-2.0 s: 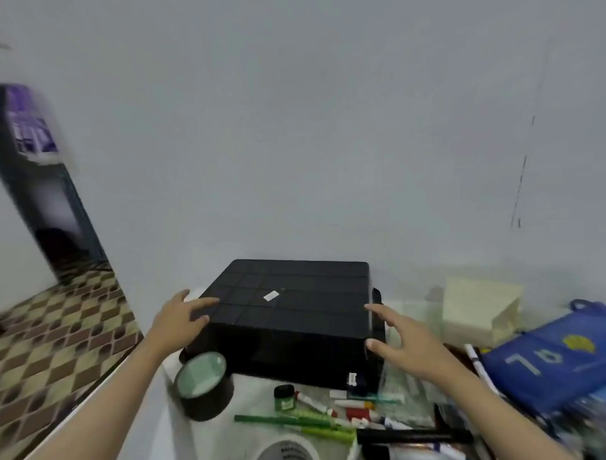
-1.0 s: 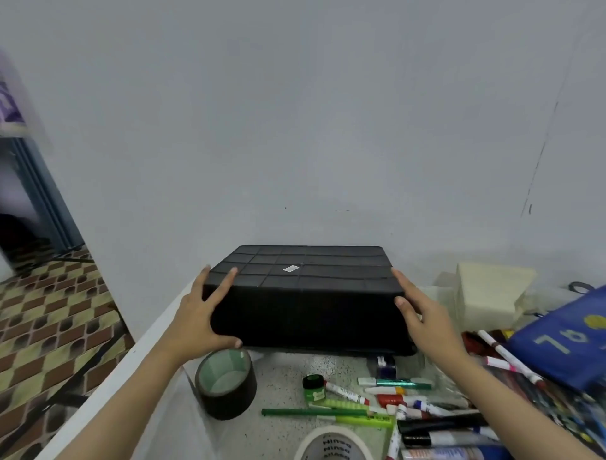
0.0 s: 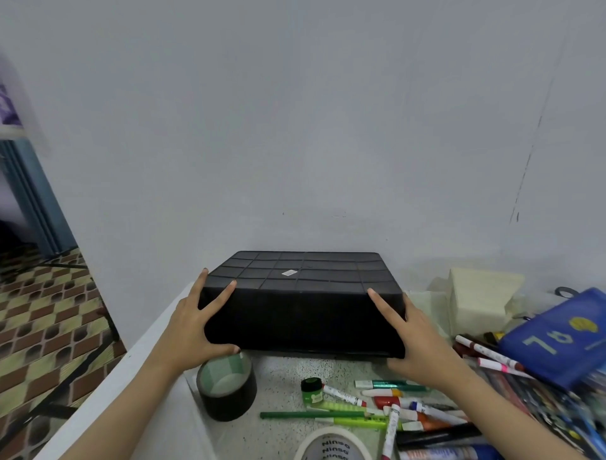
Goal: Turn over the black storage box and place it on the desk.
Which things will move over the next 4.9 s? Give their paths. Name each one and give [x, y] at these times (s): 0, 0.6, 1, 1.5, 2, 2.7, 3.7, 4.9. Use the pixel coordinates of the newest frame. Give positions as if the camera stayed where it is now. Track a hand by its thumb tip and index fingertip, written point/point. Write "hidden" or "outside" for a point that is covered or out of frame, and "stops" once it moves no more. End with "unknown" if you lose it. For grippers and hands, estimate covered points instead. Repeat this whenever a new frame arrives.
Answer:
black storage box: [305, 304] [302, 292] [302, 281] [304, 268] [306, 268] [310, 265] [310, 288] [310, 307]
left hand: [241, 349]/[233, 280] [227, 321]/[211, 265] [226, 312]/[209, 260] [185, 265]/[175, 224] [199, 271]/[184, 221] [212, 264]/[207, 215] [210, 286]/[211, 270] [207, 307]/[209, 288]
right hand: [379, 354]/[373, 287] [388, 331]/[396, 274] [401, 319]/[405, 272] [412, 247]/[415, 213] [407, 246]/[419, 199] [399, 251]/[406, 204] [409, 292]/[405, 262] [404, 301]/[403, 278]

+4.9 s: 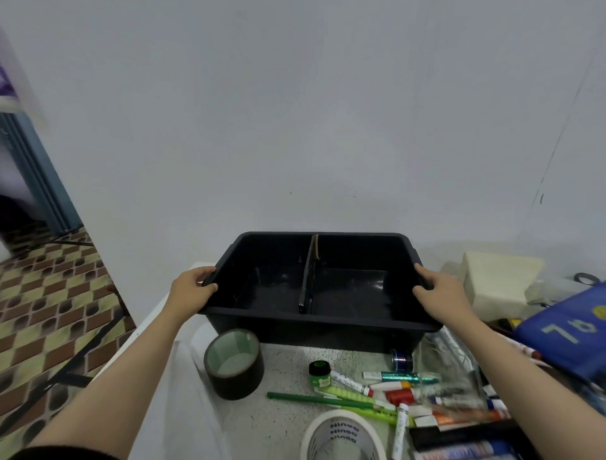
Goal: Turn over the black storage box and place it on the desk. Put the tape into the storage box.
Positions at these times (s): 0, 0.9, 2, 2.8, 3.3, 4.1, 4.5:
black tape roll: [234, 364] [238, 367] [314, 259] [336, 260] [336, 268] [336, 267] [326, 267]
white tape roll with red print: [343, 442] [343, 442] [396, 258] [377, 278] [375, 276] [374, 270] [385, 272]
left hand: [213, 287]/[215, 268] [249, 356]/[255, 340] [305, 273]/[328, 266] [331, 267]/[344, 267] [328, 274]/[340, 278] [327, 272]/[336, 268] [400, 268]/[412, 258]
right hand: [417, 285]/[416, 261] [400, 449]/[354, 411] [412, 279]/[418, 261] [386, 280]/[389, 271] [391, 273]/[391, 265] [390, 270]/[385, 270] [451, 282]/[442, 275]

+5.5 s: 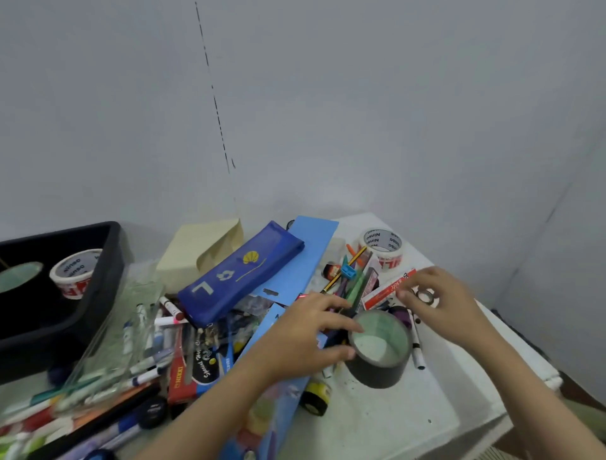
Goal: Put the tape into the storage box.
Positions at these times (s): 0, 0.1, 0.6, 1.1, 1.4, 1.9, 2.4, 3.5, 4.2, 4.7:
black tape roll: [378, 348] [381, 348] [363, 303] [274, 262] [185, 254] [16, 285] [41, 308] hidden hidden hidden
white tape roll with red print: [382, 248] [382, 248] [383, 250] [386, 229] [331, 207] [148, 234] [110, 261] outside outside outside
left hand: [358, 348]/[366, 326] [367, 365]/[378, 341] [350, 325]/[351, 313] [264, 285]/[268, 273] [174, 279]/[170, 265] [5, 312]/[2, 295] [29, 336]/[21, 328] outside outside outside
right hand: [397, 294]/[396, 295] [403, 278]/[397, 270] [397, 260]/[390, 252] [395, 243]/[391, 234] [341, 225]/[340, 214] [172, 254]/[162, 241] [138, 280]/[122, 269] outside outside outside

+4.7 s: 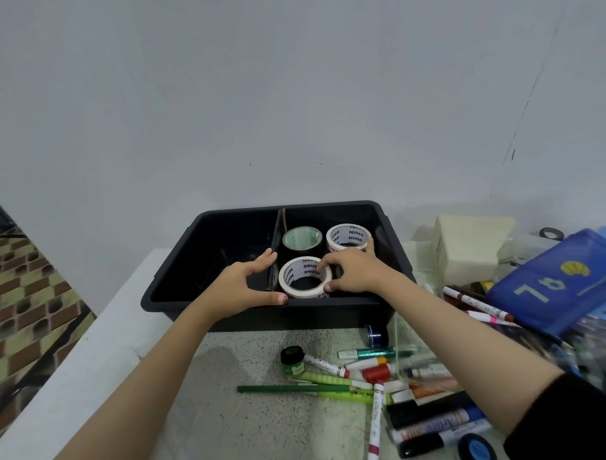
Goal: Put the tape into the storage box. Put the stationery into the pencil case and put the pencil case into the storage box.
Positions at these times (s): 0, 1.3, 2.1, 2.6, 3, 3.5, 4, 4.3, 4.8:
white tape roll with red print: [305, 278] [319, 277] stops
blue pencil case: [554, 283] [554, 283] [564, 276] outside outside outside stops
left hand: [292, 303]/[281, 252] [350, 252]/[344, 236] [571, 310]/[586, 297] [579, 310]/[597, 303] [583, 311]/[598, 299] [604, 314]/outside outside outside outside
right hand: [322, 283]/[316, 268] [486, 275]/[474, 258] outside outside outside outside outside outside outside

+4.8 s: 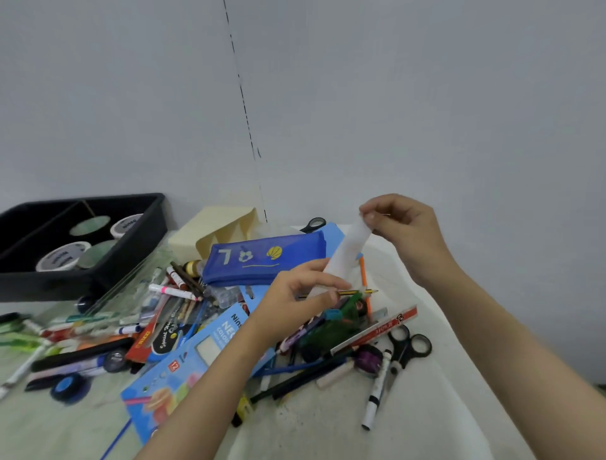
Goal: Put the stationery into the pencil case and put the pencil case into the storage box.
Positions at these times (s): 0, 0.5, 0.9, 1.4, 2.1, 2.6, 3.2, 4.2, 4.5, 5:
white paper strip: [345, 256] [291, 298] [289, 304] [309, 321] [301, 317] [304, 309] [301, 309] [296, 310] [286, 311] [293, 308]
green transparent protractor: [336, 327] [334, 331] [345, 293] [318, 302] [304, 301] [303, 296] [305, 293] [299, 293] [290, 289] [295, 286]
red and white ruler pack: [375, 329] [375, 329] [375, 329] [375, 329] [370, 335] [343, 282] [306, 323] [299, 324] [292, 325] [309, 315]
clear plastic ruler: [365, 322] [365, 322] [365, 322] [365, 322] [365, 322] [365, 322] [365, 322] [364, 314] [369, 291] [342, 292]
left hand: [338, 294]/[350, 284] [307, 318]/[316, 278] [297, 306]/[311, 290] [316, 327]/[334, 305] [303, 319]/[323, 297] [317, 306]/[324, 290] [308, 319]/[322, 292] [301, 319]/[315, 293] [284, 296]/[300, 282] [300, 289]/[305, 278]
right hand: [367, 216]/[362, 211] [350, 320]/[345, 316] [349, 262]/[350, 246] [342, 271]/[341, 274] [386, 319]/[381, 319] [352, 288]/[351, 279] [376, 328]/[367, 318] [378, 304]/[370, 308] [389, 279]/[381, 278] [338, 301]/[332, 286]

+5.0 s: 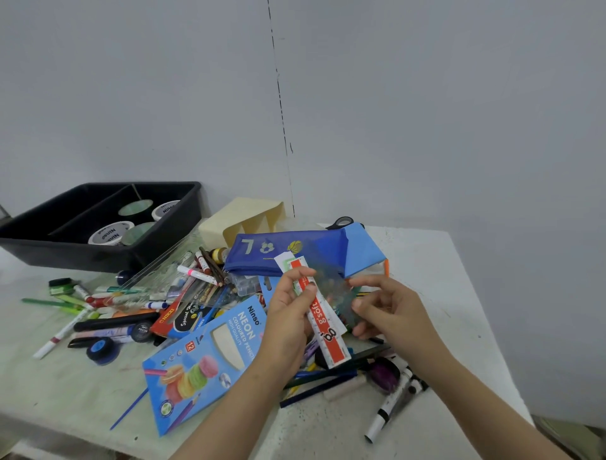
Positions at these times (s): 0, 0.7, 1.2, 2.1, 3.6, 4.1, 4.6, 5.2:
blue pencil case: [286, 252] [286, 252] [286, 252] [300, 231] [300, 250] [292, 252] [282, 259] [272, 266]
white paper strip: [306, 304] [314, 297] [311, 284] [295, 279] hidden hidden hidden hidden
green transparent protractor: [311, 282] [317, 278] [314, 268] [297, 263] hidden hidden hidden hidden
red and white ruler pack: [319, 312] [319, 317] [308, 305] [280, 293] [289, 251] [267, 258] hidden hidden
clear plastic ruler: [336, 289] [315, 283] [272, 258] [157, 236] [209, 235] hidden hidden hidden
green pen: [353, 322] [353, 322] [353, 322] [353, 322] [353, 322] [353, 322] [345, 333] [365, 315]
left hand: [314, 285]/[320, 275] [319, 284]/[330, 269] [299, 269]/[314, 255] [265, 250]/[270, 213] [279, 290]/[288, 232] [268, 289]/[282, 259] [268, 296]/[278, 252] [307, 304]/[317, 284]
right hand: [353, 302]/[348, 286] [319, 326]/[315, 305] [319, 307]/[313, 287] [299, 299]/[298, 283] [304, 251]/[314, 241] [312, 268]/[305, 265] [361, 322]/[347, 315] [375, 321]/[365, 314]

